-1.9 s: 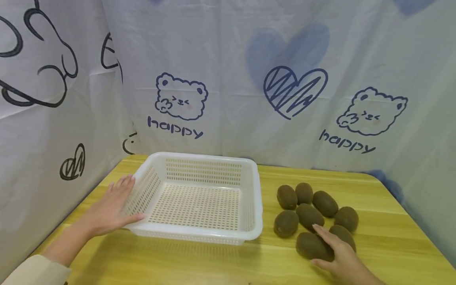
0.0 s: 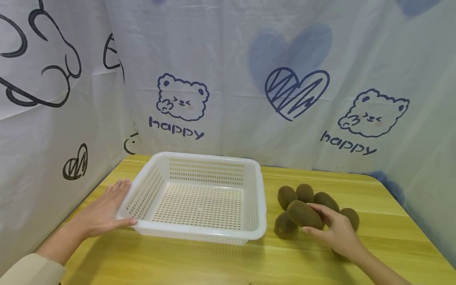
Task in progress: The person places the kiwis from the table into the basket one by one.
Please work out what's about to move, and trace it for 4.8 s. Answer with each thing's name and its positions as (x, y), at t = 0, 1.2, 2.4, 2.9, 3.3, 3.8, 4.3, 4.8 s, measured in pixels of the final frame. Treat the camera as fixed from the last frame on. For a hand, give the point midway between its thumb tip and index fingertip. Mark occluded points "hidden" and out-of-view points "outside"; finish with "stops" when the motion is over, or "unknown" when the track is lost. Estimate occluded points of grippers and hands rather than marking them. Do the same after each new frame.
brown kiwi: (305, 215) (246, 193) (219, 221) stops
right hand: (298, 212) (244, 192) (221, 216) (225, 201) (246, 194) (277, 198) (284, 206) (283, 211)

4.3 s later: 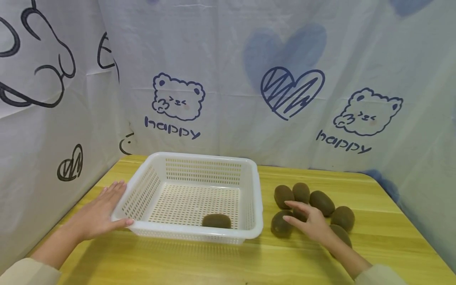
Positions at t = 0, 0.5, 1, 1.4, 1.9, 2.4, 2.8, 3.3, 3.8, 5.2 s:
brown kiwi: (283, 224) (282, 223) (282, 222) (279, 221) (279, 220) (280, 213) (284, 201) (280, 191) (262, 184) (220, 204)
right hand: (281, 205) (279, 210) (280, 215) (276, 215) (276, 215) (277, 209) (282, 198) (278, 188) (262, 183) (221, 200)

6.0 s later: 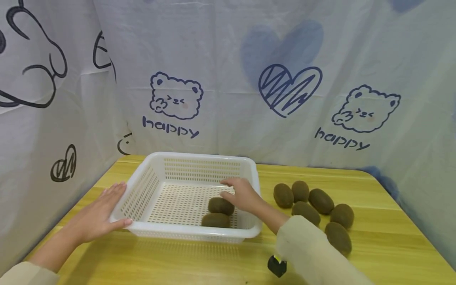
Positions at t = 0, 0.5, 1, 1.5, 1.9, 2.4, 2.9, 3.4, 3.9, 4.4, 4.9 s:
brown kiwi: (306, 214) (306, 214) (306, 214) (306, 214) (306, 214) (306, 214) (304, 212) (303, 213) (298, 215) (293, 213) (287, 198)
right hand: (220, 185) (233, 180) (254, 184) (276, 194) (289, 200) (298, 202) (298, 208) (298, 209) (293, 212) (288, 209) (283, 195)

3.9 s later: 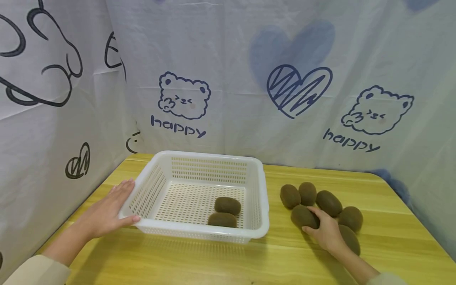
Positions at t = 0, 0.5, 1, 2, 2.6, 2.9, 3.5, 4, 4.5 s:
brown kiwi: (305, 218) (300, 216) (294, 201) (259, 174) (235, 178) (232, 182) (232, 191) (234, 196) (234, 196)
right hand: (299, 214) (294, 211) (290, 197) (257, 172) (234, 175) (231, 180) (232, 190) (230, 180) (244, 173)

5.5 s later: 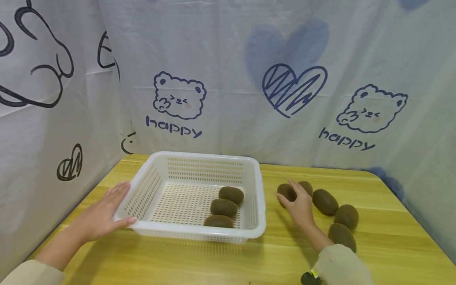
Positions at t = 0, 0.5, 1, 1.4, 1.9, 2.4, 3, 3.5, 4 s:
brown kiwi: (286, 194) (287, 195) (285, 195) (284, 195) (284, 196) (288, 194) (286, 186) (278, 183) (256, 184)
right hand: (278, 185) (281, 188) (281, 189) (279, 190) (281, 191) (285, 189) (284, 182) (277, 178) (257, 181)

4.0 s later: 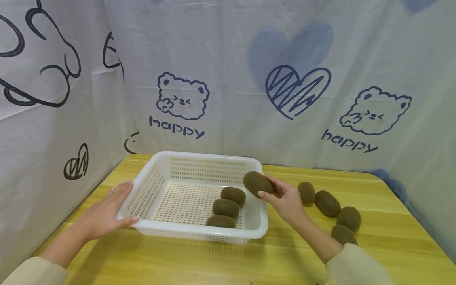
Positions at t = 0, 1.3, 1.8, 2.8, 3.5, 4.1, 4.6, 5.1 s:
brown kiwi: (258, 184) (193, 210) (191, 218) stops
right hand: (259, 181) (194, 202) (192, 213) (215, 186) (251, 186) (278, 196) (299, 204) (323, 212)

